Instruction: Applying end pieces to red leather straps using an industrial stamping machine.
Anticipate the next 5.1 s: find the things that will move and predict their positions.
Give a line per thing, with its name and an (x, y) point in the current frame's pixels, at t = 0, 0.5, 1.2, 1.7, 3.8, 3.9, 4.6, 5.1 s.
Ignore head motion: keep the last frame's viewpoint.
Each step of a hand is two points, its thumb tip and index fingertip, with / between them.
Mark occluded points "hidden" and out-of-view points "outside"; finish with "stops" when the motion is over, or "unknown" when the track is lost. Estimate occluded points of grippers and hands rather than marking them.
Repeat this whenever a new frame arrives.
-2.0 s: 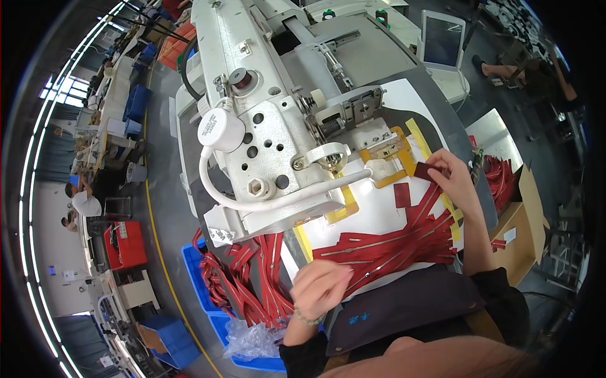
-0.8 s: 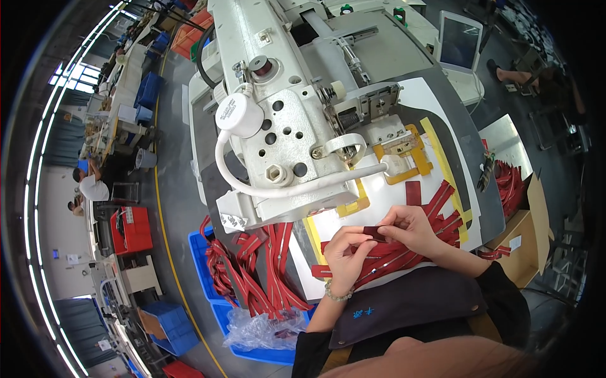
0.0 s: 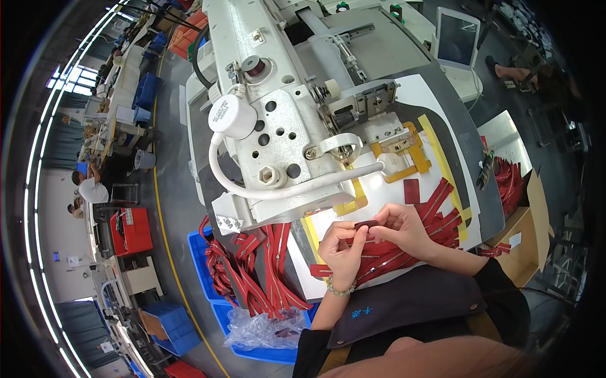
right hand: (371, 231)/(373, 225) (371, 231)/(372, 227) (373, 225)/(374, 223) (372, 225)/(374, 223) (370, 228)/(377, 231) (369, 225)/(377, 229) (369, 235)/(379, 239) (369, 237)/(378, 240)

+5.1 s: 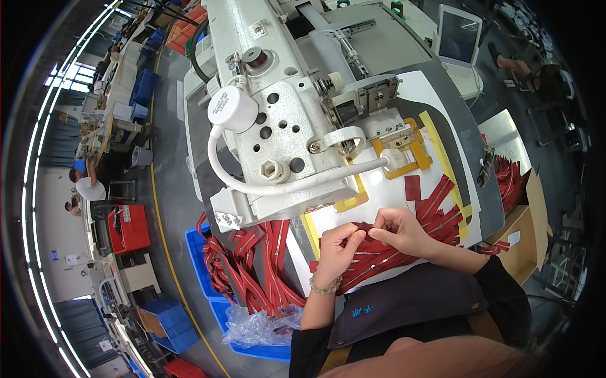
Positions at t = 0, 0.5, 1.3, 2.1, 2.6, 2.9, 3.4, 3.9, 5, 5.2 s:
small dark red leather end piece: (364, 228) (363, 227) (353, 203) hidden hidden hidden hidden hidden hidden hidden
red zipper strap: hidden hidden hidden hidden hidden hidden hidden hidden (410, 209) (406, 176)
left hand: (363, 230)/(360, 239) (362, 231)/(354, 240) (348, 214)/(346, 214) (347, 214)/(344, 197) (340, 219)/(342, 200) (334, 222)/(339, 202) (316, 231)/(324, 210) (351, 247)/(351, 233) (355, 253)/(362, 249) (367, 216)/(372, 207)
right hand: (371, 233)/(379, 237) (370, 234)/(376, 236) (357, 207)/(365, 211) (349, 190)/(356, 191) (365, 196)/(364, 190) (368, 200)/(354, 196) (368, 203)/(353, 197) (384, 210)/(375, 199) (430, 206)/(429, 200) (436, 173)/(434, 167)

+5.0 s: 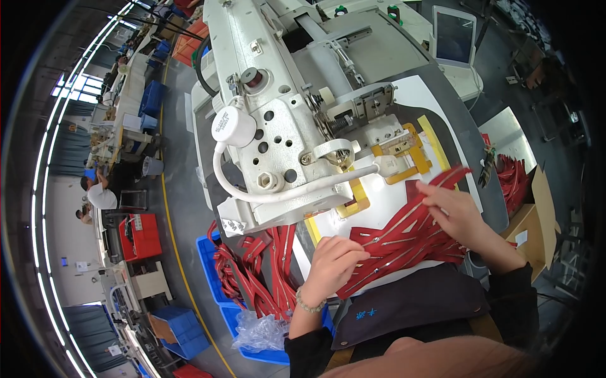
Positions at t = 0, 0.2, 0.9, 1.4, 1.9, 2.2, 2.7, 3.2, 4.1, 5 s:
red zipper strap: (409, 214) (405, 181) (400, 173) (405, 169) (408, 168) (408, 167) (411, 167) (413, 168) stops
left hand: (357, 257)/(363, 254) (369, 222)/(373, 213) (387, 224)/(373, 198) (386, 231)/(380, 208) (376, 242)/(372, 219) (381, 241)/(367, 211) stops
right hand: (430, 210)/(428, 204) (435, 177)/(433, 171) (432, 170)/(422, 162) (382, 181)/(366, 166) (379, 194)/(372, 192) (388, 196)/(373, 191) (391, 196)/(378, 187) (392, 196)/(379, 185) (394, 196)/(380, 185) (395, 197)/(383, 189)

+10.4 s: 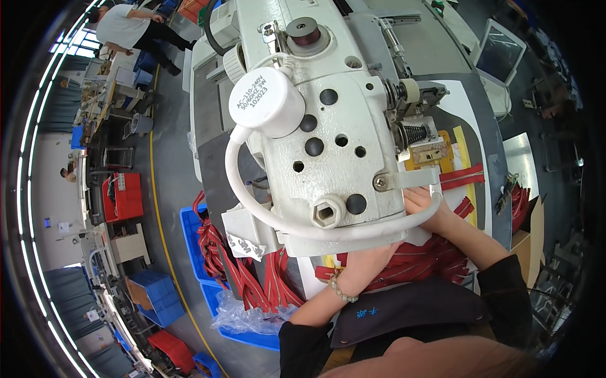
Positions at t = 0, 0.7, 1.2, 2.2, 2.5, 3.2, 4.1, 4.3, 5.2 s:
red zipper strap: (445, 180) (442, 180) (443, 180) (444, 180) (444, 179) (446, 179) (447, 178) (446, 179) (425, 183)
left hand: (400, 242)/(389, 210) (360, 227)/(356, 215) (346, 231)/(342, 208) (344, 226)/(346, 203) (346, 225)/(348, 203) (353, 216)/(359, 200) (358, 218)/(362, 195) (361, 220)/(362, 194) (357, 219)/(356, 195)
right hand: (404, 204)/(395, 194) (393, 213)/(385, 203) (392, 213)/(384, 202) (394, 211)/(386, 202) (393, 213)/(386, 202) (393, 209)/(385, 202) (393, 211)/(386, 202) (391, 212)/(386, 205) (385, 216)/(384, 209)

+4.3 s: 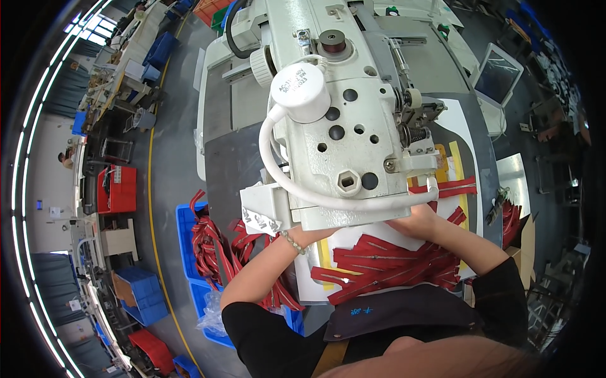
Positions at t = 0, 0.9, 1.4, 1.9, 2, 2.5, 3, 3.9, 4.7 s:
red zipper strap: (441, 189) (421, 193) (420, 193) (418, 192) stops
left hand: (359, 224)/(361, 200) (354, 224)/(354, 202) (346, 221)/(348, 201) (343, 221)/(343, 201) (345, 222)/(343, 204) (357, 224)/(349, 203) (356, 226)/(357, 208) (354, 218)/(357, 207) (352, 220)/(355, 204)

